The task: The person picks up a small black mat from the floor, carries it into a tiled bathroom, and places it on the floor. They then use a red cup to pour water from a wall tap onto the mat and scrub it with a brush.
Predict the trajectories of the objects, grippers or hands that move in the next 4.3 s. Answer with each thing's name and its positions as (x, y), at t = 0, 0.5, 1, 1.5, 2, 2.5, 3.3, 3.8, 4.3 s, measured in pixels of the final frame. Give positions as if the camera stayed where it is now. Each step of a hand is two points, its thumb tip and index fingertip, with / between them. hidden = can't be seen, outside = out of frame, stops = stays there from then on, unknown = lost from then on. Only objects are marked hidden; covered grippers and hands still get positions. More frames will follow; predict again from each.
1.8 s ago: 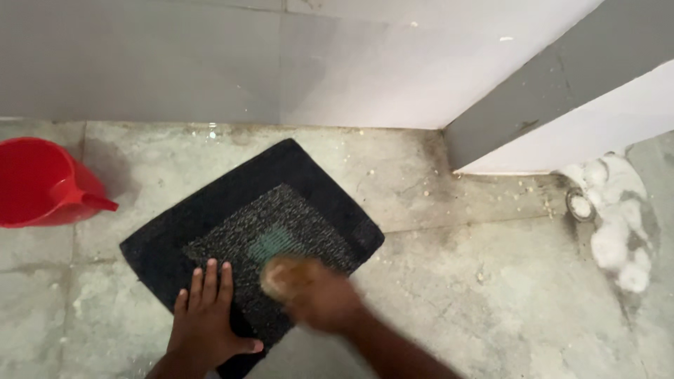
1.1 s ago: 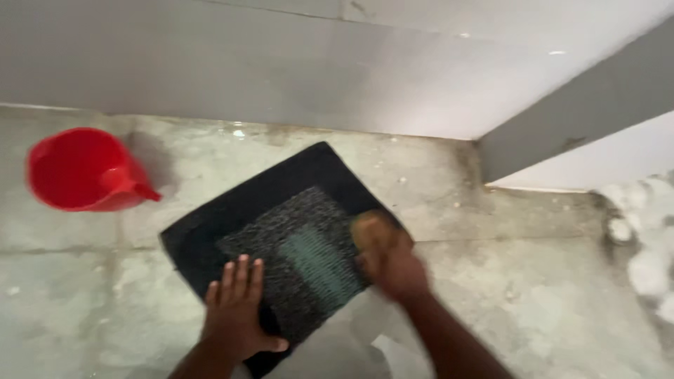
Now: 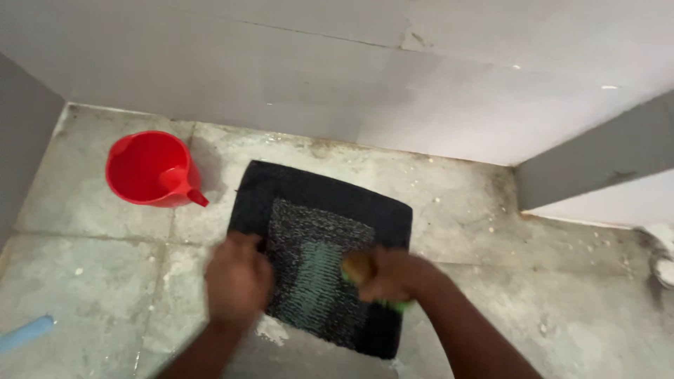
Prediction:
black mat with grey and green centre: (319, 258) (310, 242) (309, 273) (321, 272) stops
wooden scrub brush with green bristles: (371, 276) (370, 228) (345, 357) (280, 248) (318, 165) (311, 188) (417, 211) (374, 224) (294, 291)
left hand: (261, 258)/(252, 234) (316, 281)/(270, 224) (316, 320)/(287, 274) (304, 320)/(259, 255) (305, 319)/(251, 253) (302, 283)/(261, 233) (292, 269)/(261, 199) (293, 269)/(264, 198) (289, 344)/(274, 276)
right hand: (364, 298)/(373, 276) (361, 255)/(383, 206) (358, 375)/(356, 341) (280, 277)/(262, 234) (303, 185)/(308, 154) (290, 196)/(314, 167) (390, 218)/(402, 188) (359, 234)/(370, 203) (307, 316)/(298, 277)

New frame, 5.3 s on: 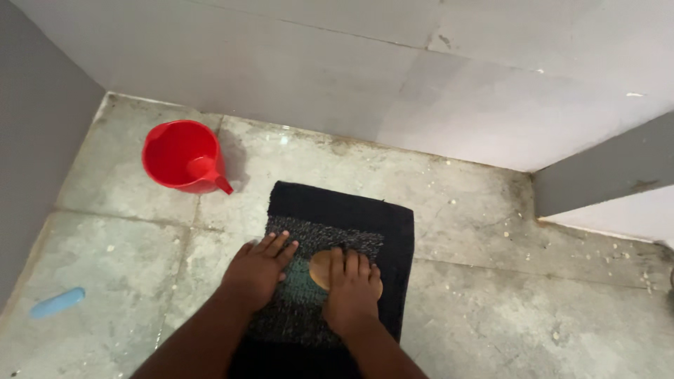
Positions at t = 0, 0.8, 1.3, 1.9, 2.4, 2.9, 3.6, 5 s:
black mat with grey and green centre: (330, 282) (330, 277) (334, 273) stops
wooden scrub brush with green bristles: (341, 273) (368, 236) (422, 293) (324, 222) (317, 212) (377, 218) (344, 296) (487, 322)
left hand: (279, 276)/(293, 243) (260, 274)/(254, 265) (318, 236)/(309, 212) (293, 278)/(262, 206) (293, 280)/(263, 208) (290, 279)/(263, 207) (306, 337)/(297, 288) (291, 347)/(292, 290)
right hand: (331, 301)/(338, 250) (363, 262)/(379, 218) (402, 291)/(419, 285) (322, 246)/(332, 208) (320, 225)/(326, 192) (361, 234)/(380, 198) (337, 315)/(359, 271) (457, 320)/(501, 303)

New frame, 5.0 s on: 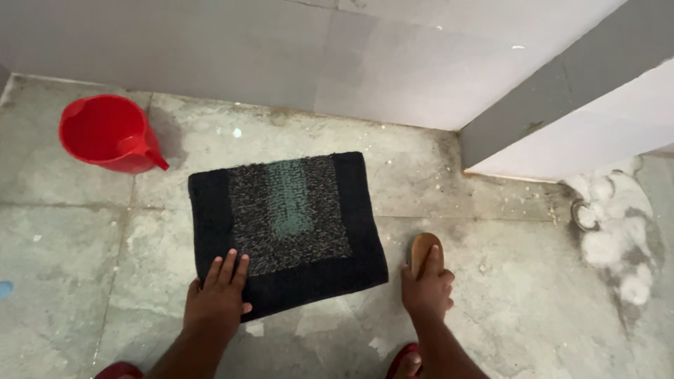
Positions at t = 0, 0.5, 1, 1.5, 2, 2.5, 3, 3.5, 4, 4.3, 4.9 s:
wooden scrub brush with green bristles: (425, 260) (312, 278) (283, 288) (276, 292) (351, 259) (394, 254) (387, 260) (312, 272) (301, 267) (328, 249) (332, 221)
left hand: (249, 306)/(245, 256) (252, 304)/(248, 253) (253, 302)/(248, 252) (250, 305)/(246, 255) (250, 308)/(246, 258) (252, 306)/(247, 257) (252, 306)/(248, 255) (263, 311)/(275, 265) (272, 284)/(264, 246) (274, 287)/(255, 234) (255, 263)/(230, 211)
right hand: (400, 262)/(436, 243) (303, 300)/(314, 262) (287, 310)/(295, 271) (276, 317)/(287, 282) (334, 276)/(356, 245) (362, 263)/(394, 237) (363, 266)/(393, 242) (294, 296)/(317, 253) (282, 296)/(303, 253) (315, 272)/(321, 235) (318, 241)/(331, 210)

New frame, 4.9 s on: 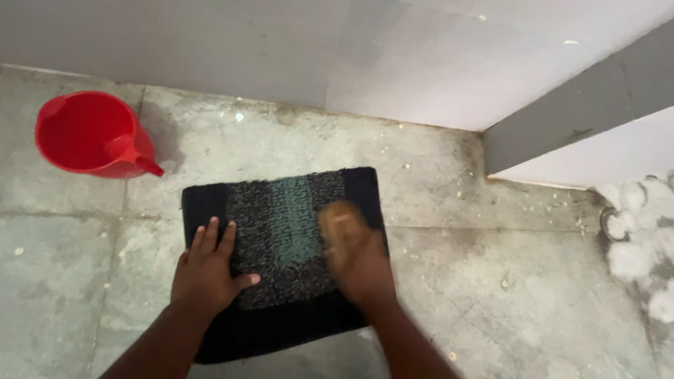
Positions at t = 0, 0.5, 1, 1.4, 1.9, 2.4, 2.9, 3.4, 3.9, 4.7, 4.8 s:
wooden scrub brush with green bristles: (343, 234) (272, 233) (333, 191) (385, 186) (347, 178) (298, 222) (275, 244) (385, 271) (404, 298) (384, 304) (333, 309)
left hand: (258, 279)/(230, 221) (259, 279)/(233, 220) (259, 277)/(232, 219) (260, 278)/(233, 220) (260, 278)/(233, 220) (261, 277)/(234, 219) (256, 309)/(232, 248) (239, 339)/(220, 278) (230, 352)/(218, 282) stops
right hand: (327, 256)/(342, 221) (278, 254)/(295, 220) (312, 208)/(334, 171) (363, 195)/(387, 167) (332, 196)/(334, 156) (301, 243)/(311, 205) (269, 269)/(291, 229) (363, 287)/(399, 253) (380, 307)/(413, 280) (366, 317)/(389, 282) (320, 335)/(336, 294)

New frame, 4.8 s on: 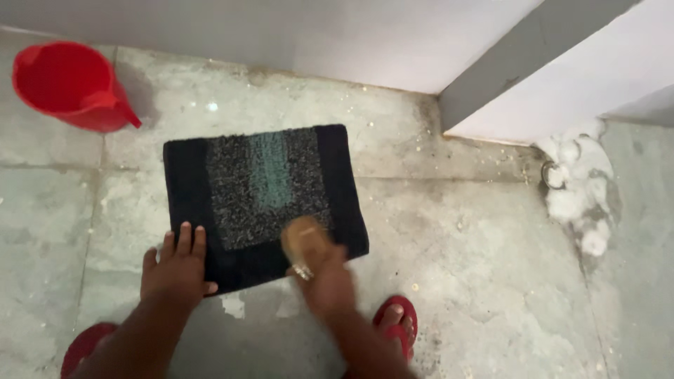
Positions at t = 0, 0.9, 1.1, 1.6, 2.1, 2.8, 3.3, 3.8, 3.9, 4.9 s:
wooden scrub brush with green bristles: (307, 247) (373, 264) (365, 249) (409, 244) (347, 233) (352, 198) (319, 179) (287, 150) (302, 143) (405, 145)
left hand: (216, 289)/(200, 229) (215, 294)/(206, 243) (216, 293)/(207, 242) (213, 295)/(204, 242) (213, 294)/(203, 239) (246, 262)/(231, 203) (241, 253)/(229, 204) (221, 234)/(218, 172) (223, 235)/(219, 174) (203, 194)/(172, 203)
right hand: (297, 270)/(310, 235) (355, 269)/(376, 240) (341, 258)/(375, 231) (380, 249)/(409, 223) (335, 252)/(356, 217) (337, 212)/(356, 183) (312, 201)/(324, 178) (281, 175)/(292, 144) (296, 163)/(305, 132) (285, 151)/(291, 143)

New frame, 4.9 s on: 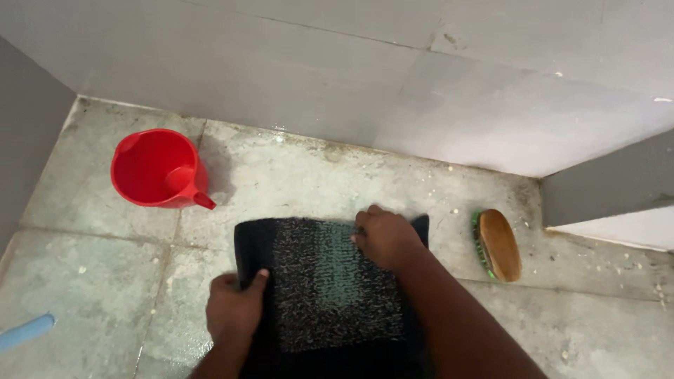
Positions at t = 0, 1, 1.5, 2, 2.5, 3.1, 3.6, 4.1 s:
black mat with grey and green centre: (332, 300) (349, 266) (341, 289) (291, 297) (304, 300) (307, 288) stops
wooden scrub brush with green bristles: (496, 245) (496, 245) (496, 245) (496, 245) (497, 240) (305, 249) (290, 222) (262, 243)
left hand: (262, 274)/(231, 277) (363, 373)/(370, 327) (274, 341)/(276, 328) (328, 337)/(311, 279) (317, 341)/(274, 283) (320, 335)/(262, 264) (323, 329)/(267, 261) (319, 335)/(262, 265)
right hand: (354, 239)/(361, 228) (431, 267)/(433, 264) (429, 338)/(429, 335) (369, 273)/(376, 258) (469, 255)/(509, 226) (301, 269)/(294, 238) (287, 253)/(278, 216) (271, 259)/(256, 223)

